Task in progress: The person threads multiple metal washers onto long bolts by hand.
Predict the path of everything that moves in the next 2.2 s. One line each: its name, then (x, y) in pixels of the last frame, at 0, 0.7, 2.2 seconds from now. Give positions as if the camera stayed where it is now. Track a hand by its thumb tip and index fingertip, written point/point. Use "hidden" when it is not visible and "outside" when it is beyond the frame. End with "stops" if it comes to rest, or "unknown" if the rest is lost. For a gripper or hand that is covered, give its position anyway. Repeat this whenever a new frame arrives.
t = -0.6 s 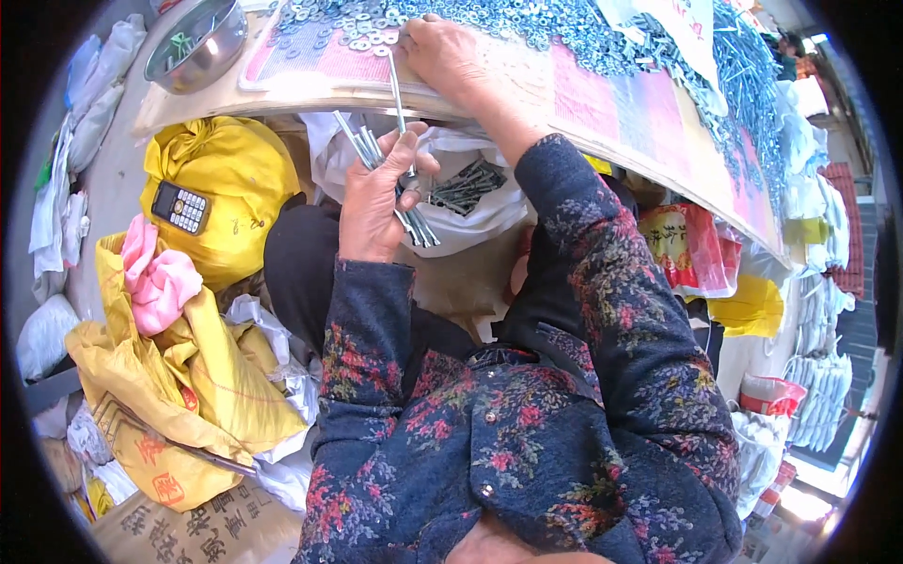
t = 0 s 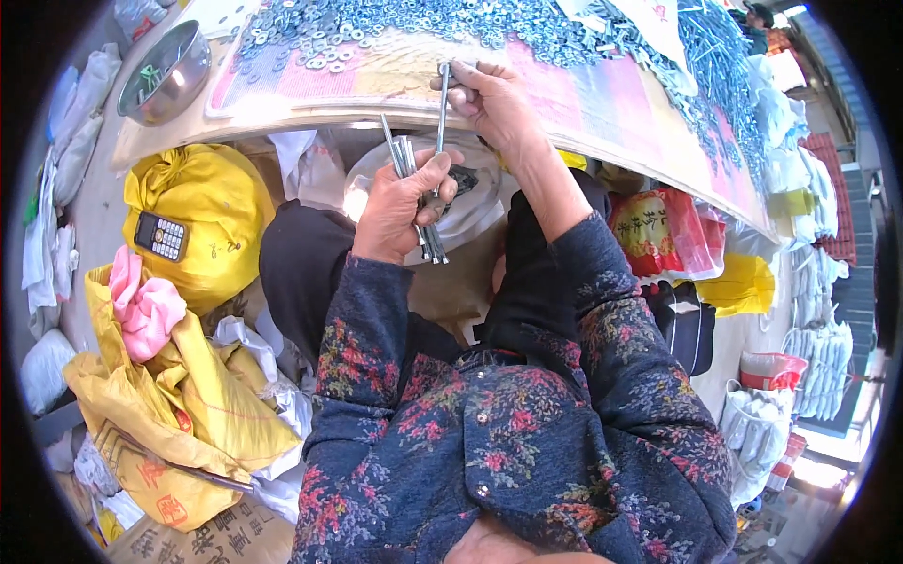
bunch of long metal bolts: (415, 197) (386, 170) (414, 190)
single long metal bolt: (442, 116) (404, 97) (445, 105)
small metal washer: (444, 68) (406, 118) hidden
left hand: (444, 157)/(454, 160) (415, 138)/(422, 138) (448, 154)/(445, 160)
right hand: (451, 64)/(447, 71) (425, 34)/(429, 38) (459, 58)/(458, 65)

